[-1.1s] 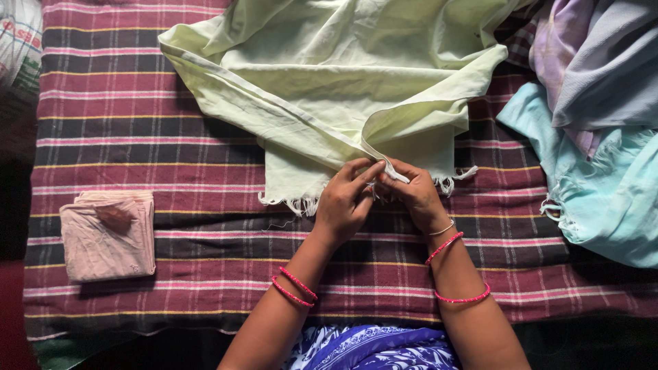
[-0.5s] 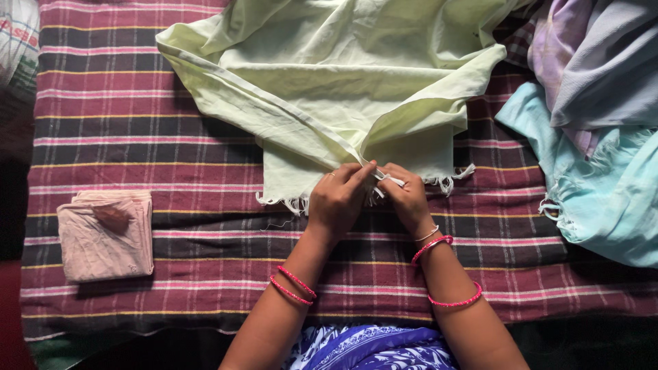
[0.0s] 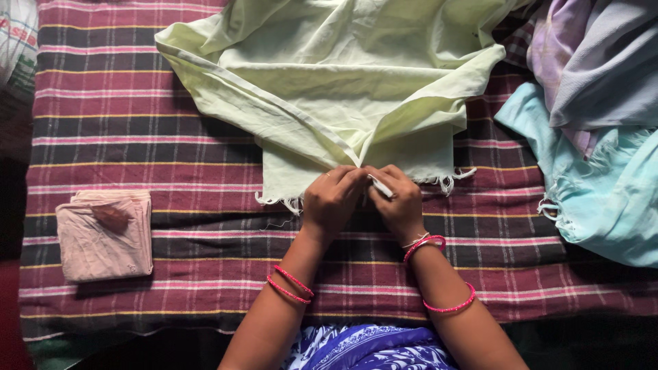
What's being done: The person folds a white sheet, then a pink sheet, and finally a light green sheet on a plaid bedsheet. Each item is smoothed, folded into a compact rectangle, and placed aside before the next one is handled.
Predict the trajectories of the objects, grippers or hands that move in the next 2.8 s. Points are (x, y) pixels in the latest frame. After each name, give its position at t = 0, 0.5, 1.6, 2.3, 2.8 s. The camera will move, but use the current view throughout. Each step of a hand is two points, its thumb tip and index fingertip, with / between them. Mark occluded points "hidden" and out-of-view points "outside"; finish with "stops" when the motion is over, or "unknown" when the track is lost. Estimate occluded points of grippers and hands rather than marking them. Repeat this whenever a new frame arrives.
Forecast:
light green fringed sheet: (347, 87) (353, 86) (410, 94) (405, 77) (354, 79)
left hand: (363, 181)/(365, 168) (388, 182)/(402, 161) (388, 96)/(399, 85) (448, 83)/(442, 85) (320, 84)/(323, 76)
right hand: (369, 186)/(366, 166) (412, 174)/(403, 165) (617, 231)/(597, 226) (505, 215)/(490, 228) (485, 188)/(467, 199)

